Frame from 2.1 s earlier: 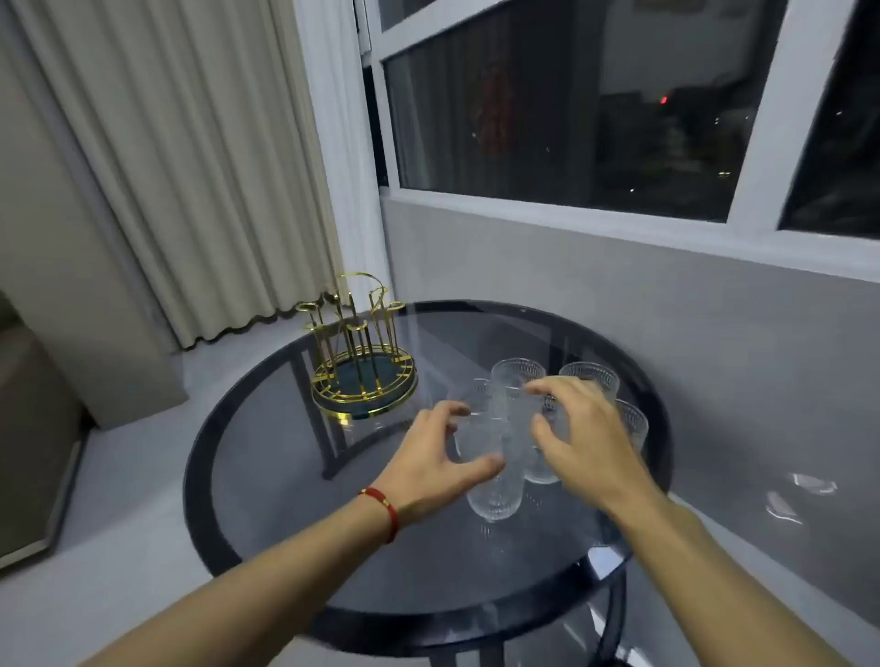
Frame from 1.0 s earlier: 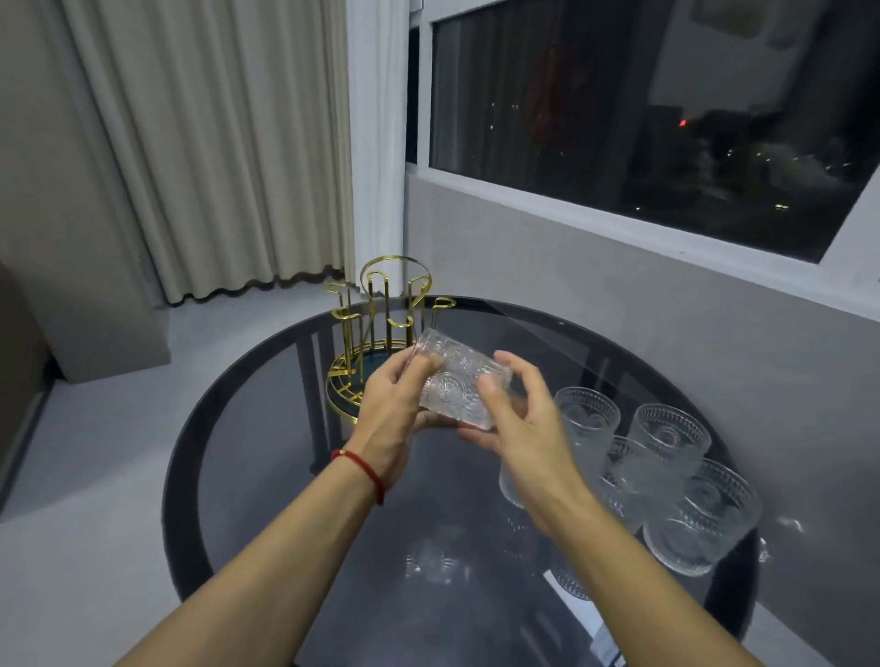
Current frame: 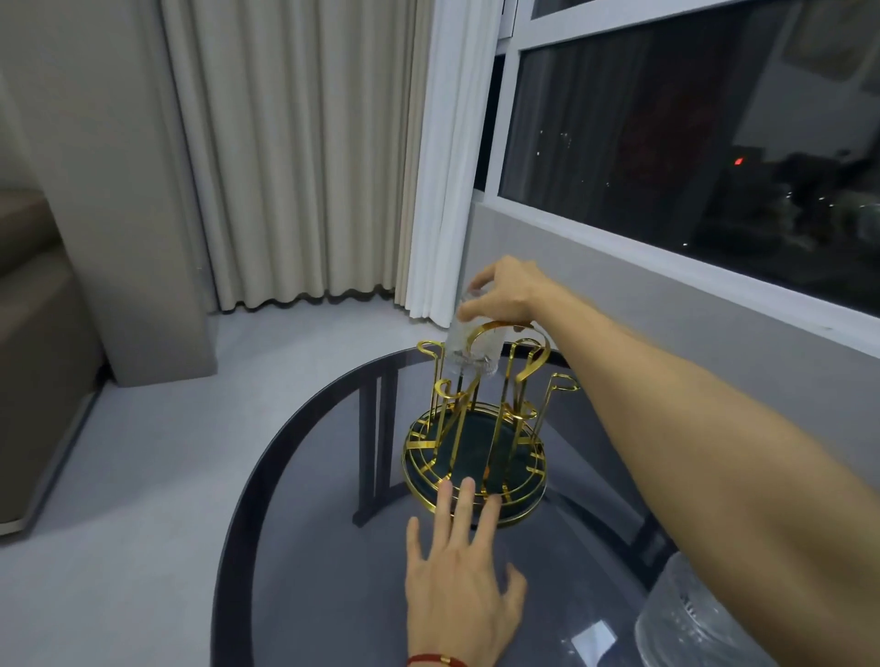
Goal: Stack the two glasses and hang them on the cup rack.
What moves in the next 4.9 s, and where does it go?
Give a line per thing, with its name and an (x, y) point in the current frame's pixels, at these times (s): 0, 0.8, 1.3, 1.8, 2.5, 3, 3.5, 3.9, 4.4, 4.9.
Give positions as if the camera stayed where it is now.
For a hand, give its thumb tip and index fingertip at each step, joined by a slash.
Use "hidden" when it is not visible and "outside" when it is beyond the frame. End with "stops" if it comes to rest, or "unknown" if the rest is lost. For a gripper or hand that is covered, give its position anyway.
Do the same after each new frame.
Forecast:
clear ribbed glass: (476, 334) (470, 361) stops
clear ribbed glass: (687, 619) (687, 619) (687, 619) (683, 619) (596, 530) (624, 326) (541, 347) (525, 366) stops
left hand: (515, 561)/(497, 482) (512, 559)/(494, 489) (597, 609)/(577, 517) (764, 666)/(653, 525) (606, 546)/(543, 484) (519, 559)/(501, 489) (519, 593)/(502, 524) (520, 591)/(501, 521) (516, 566)/(497, 501) (603, 627)/(570, 539)
right hand: (457, 314)/(471, 290) (492, 286)/(494, 297) (788, 516)/(772, 499) (811, 589)/(796, 557) (643, 530)/(601, 511) (658, 312)/(677, 287) (556, 327)/(553, 298) (532, 366)/(520, 322) (578, 359)/(575, 324) (859, 620)/(867, 511)

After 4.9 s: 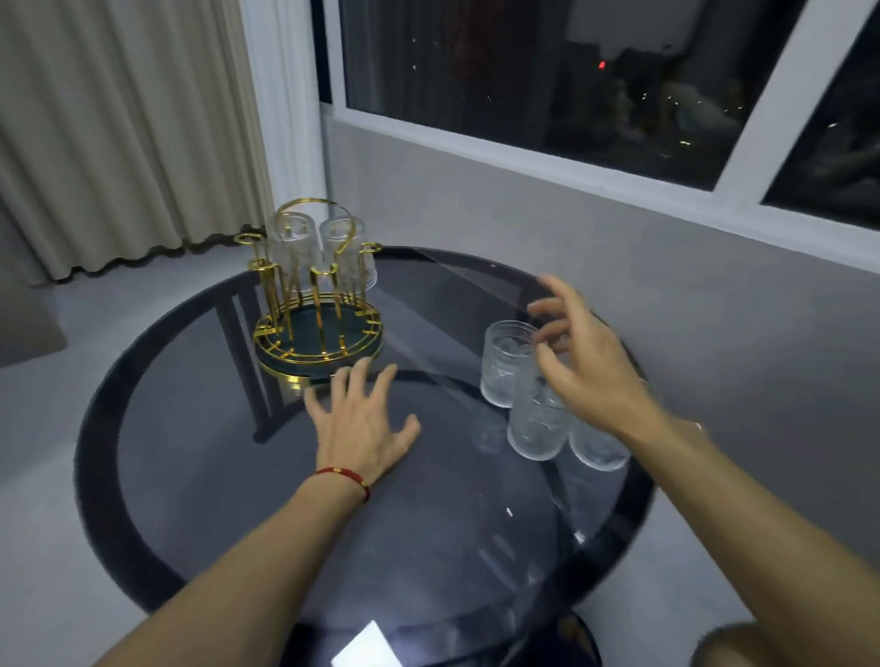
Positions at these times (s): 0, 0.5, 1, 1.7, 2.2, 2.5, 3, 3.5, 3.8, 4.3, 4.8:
clear ribbed glass: (539, 413) (542, 412) (497, 431) (378, 353) (325, 240) (218, 178) (241, 227) (257, 270) (251, 273) (259, 270) (259, 270)
clear ribbed glass: (601, 440) (601, 440) (601, 440) (601, 440) (601, 440) (601, 440) (601, 440) (601, 440) (601, 440) (601, 440) (609, 423)
left hand: (415, 415)/(390, 366) (575, 439)/(521, 370) (526, 446)/(491, 365) (353, 357)/(328, 322) (337, 390)/(322, 348) (338, 405)/(323, 348) (334, 405)/(324, 350) (326, 408)/(324, 351) (326, 407)/(323, 351) (367, 408)/(367, 345) (491, 429)/(507, 385)
right hand: (541, 347)/(540, 277) (549, 412)/(547, 361) (520, 414)/(509, 369) (407, 346)/(404, 331) (337, 227)/(342, 168) (208, 150)/(217, 94) (224, 207)/(229, 165) (254, 255)/(238, 223) (245, 251)/(234, 225) (405, 391)/(377, 356) (578, 395)/(631, 349)

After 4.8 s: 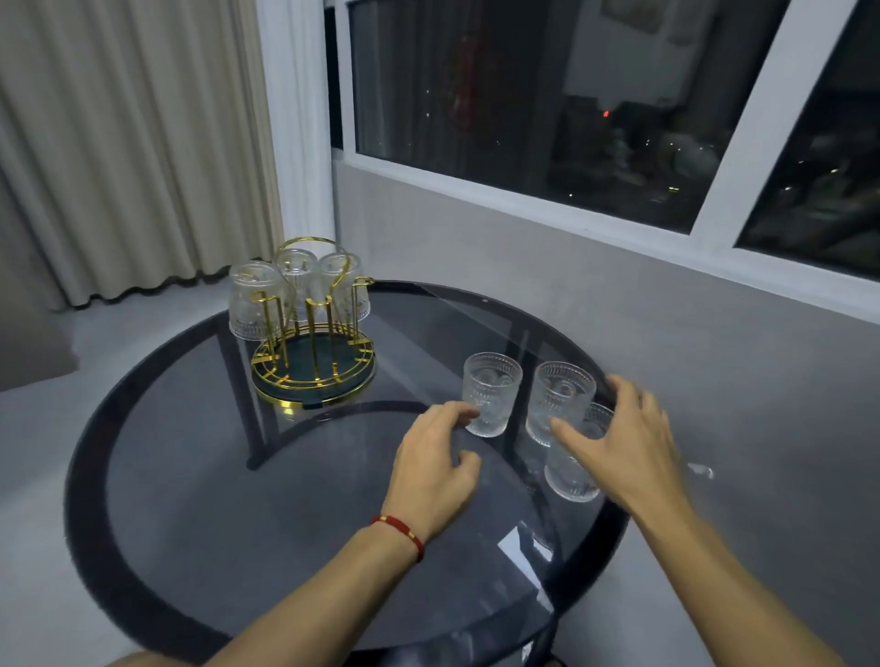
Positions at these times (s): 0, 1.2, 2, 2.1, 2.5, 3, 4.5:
clear ribbed glass: (580, 454) (368, 376) (408, 298) (397, 280) (364, 284) (356, 307) (356, 304)
clear ribbed glass: (558, 402) (558, 402) (558, 402) (558, 402) (558, 402) (558, 402) (565, 384)
left hand: (462, 456)/(478, 413) (391, 390)/(349, 352) (330, 418)/(328, 376) (330, 417)/(327, 376) (330, 420)/(330, 380) (332, 417)/(330, 378) (460, 419)/(446, 389)
right hand: (548, 424)/(602, 381) (401, 373)/(371, 383) (413, 276)/(447, 255) (396, 255)/(433, 230) (352, 268)/(374, 225) (341, 303)/(356, 260) (538, 417)/(581, 356)

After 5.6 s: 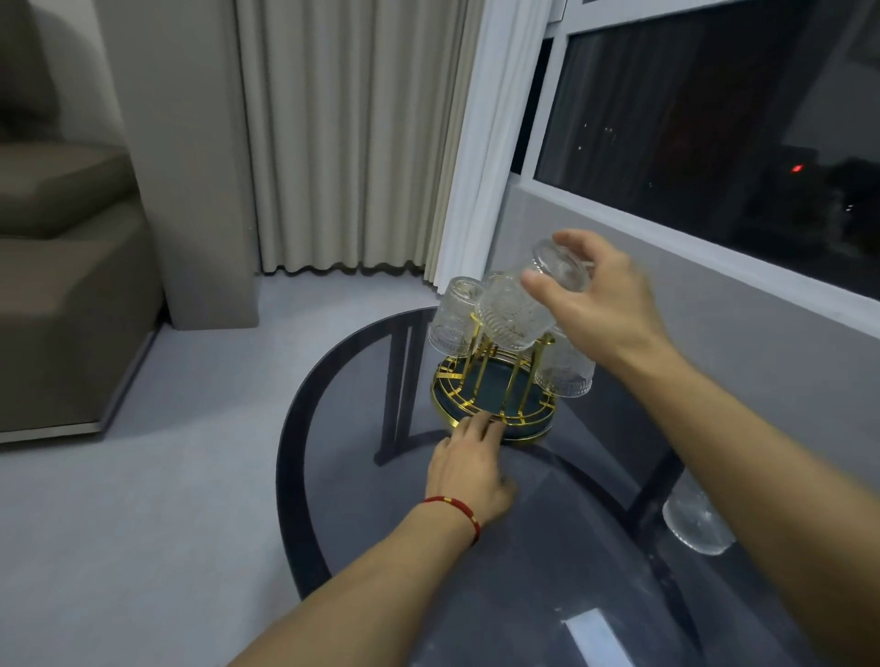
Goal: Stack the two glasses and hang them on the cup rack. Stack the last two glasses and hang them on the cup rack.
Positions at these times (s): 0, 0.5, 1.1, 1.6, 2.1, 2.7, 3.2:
clear ribbed glass: (531, 297) (483, 327) (475, 349) stops
clear ribbed glass: (701, 513) (701, 513) (701, 513) (727, 501) (656, 489) (612, 385) (554, 340)
left hand: (511, 478)/(502, 418) (502, 473)/(497, 425) (498, 473)/(496, 437) (572, 490)/(573, 457) (673, 522)/(622, 438) (520, 408)/(523, 427) (513, 467)/(502, 416)
right hand: (523, 272)/(554, 232) (468, 306)/(495, 268) (482, 327)/(501, 302) (688, 500)/(767, 456) (630, 534)/(649, 448) (619, 391)/(650, 338) (542, 324)/(573, 285)

